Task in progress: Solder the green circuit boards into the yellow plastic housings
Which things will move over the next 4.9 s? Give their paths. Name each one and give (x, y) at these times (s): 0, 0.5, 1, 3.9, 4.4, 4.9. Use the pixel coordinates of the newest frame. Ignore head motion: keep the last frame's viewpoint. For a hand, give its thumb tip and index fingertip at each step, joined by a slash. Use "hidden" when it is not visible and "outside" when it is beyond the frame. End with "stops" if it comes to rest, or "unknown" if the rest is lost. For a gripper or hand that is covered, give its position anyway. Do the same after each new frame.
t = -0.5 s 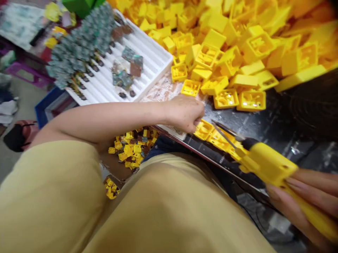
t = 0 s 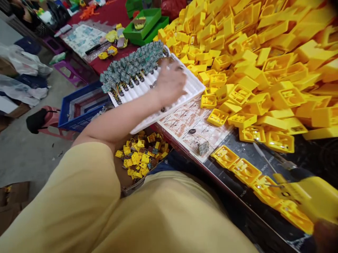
yellow soldering gun: hidden (330, 192) (329, 185) hidden hidden outside
yellow plastic housing: (268, 190) (268, 190) (275, 189) (273, 190) stops
green circuit board with wires: (202, 88) (244, 87) hidden (218, 154) stops
left hand: (188, 98)/(184, 92) (248, 89)/(247, 79) (233, 138)/(222, 132) (240, 153)/(238, 154) stops

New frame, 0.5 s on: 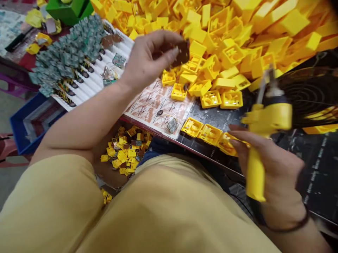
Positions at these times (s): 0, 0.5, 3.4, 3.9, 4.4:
yellow soldering gun: (262, 130) (261, 125) hidden hidden (301, 154)
green circuit board with wires: (181, 53) hidden (187, 128) stops
left hand: (185, 55)/(184, 44) (193, 109)/(185, 106) (203, 121)/(203, 122) stops
right hand: (228, 142)/(233, 134) (214, 142)/(230, 129) unknown

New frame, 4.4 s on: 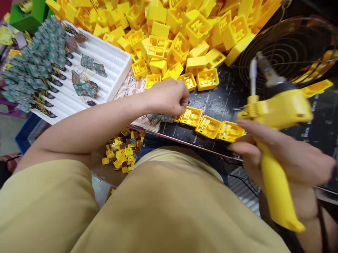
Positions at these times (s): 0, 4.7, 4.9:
yellow soldering gun: (269, 126) (266, 117) (258, 118)
yellow plastic housing: (209, 127) (188, 121) (189, 127)
left hand: (179, 108)/(181, 110) (177, 119)/(180, 117) (190, 136)/(203, 121)
right hand: (221, 137)/(222, 126) (219, 139)/(233, 124) (211, 144)/(224, 126)

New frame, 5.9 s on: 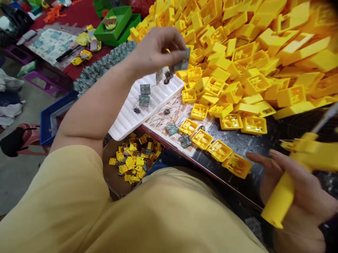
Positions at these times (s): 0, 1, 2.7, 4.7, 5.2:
yellow soldering gun: (301, 162) (264, 133) (284, 210) hidden hidden
green circuit board with wires: (182, 60) (210, 139) hidden hidden hidden
green circuit board with wires: (161, 74) (194, 101) stops
left hand: (192, 62)/(185, 60) (213, 128)/(214, 126) (208, 143)/(206, 146) (213, 139)/(210, 141) (216, 138)/(211, 141)
right hand: (257, 159)/(266, 151) (215, 142)/(232, 132) (272, 220)/(290, 202) unknown

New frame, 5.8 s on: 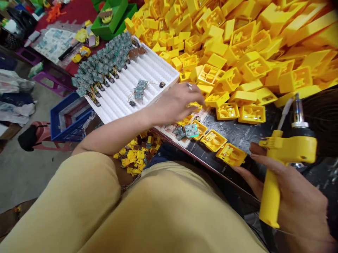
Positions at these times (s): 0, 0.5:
left hand: (196, 108)/(202, 107) (178, 92)/(178, 101)
right hand: (234, 165)/(254, 149) (228, 163)/(247, 147)

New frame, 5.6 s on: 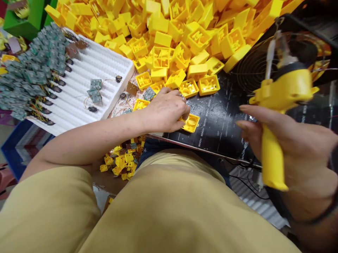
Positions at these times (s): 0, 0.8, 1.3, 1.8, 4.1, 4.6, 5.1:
yellow soldering gun: (277, 102) (242, 102) (272, 117) (249, 119) hidden hidden hidden
yellow plastic housing: (190, 123) (179, 125) stops
yellow plastic housing: (189, 88) (210, 102) (214, 127) (191, 124) stops
yellow plastic housing: (209, 85) (226, 117) (238, 130) (213, 130) (210, 130) stops
left hand: (181, 118)/(178, 119) (213, 108)/(202, 97) (202, 127)/(221, 118) (172, 107)/(184, 104) (178, 114)/(178, 117) stops
right hand: (238, 124)/(237, 113) (226, 127)/(222, 113) (235, 139)/(244, 127) (213, 136)/(226, 117) unknown

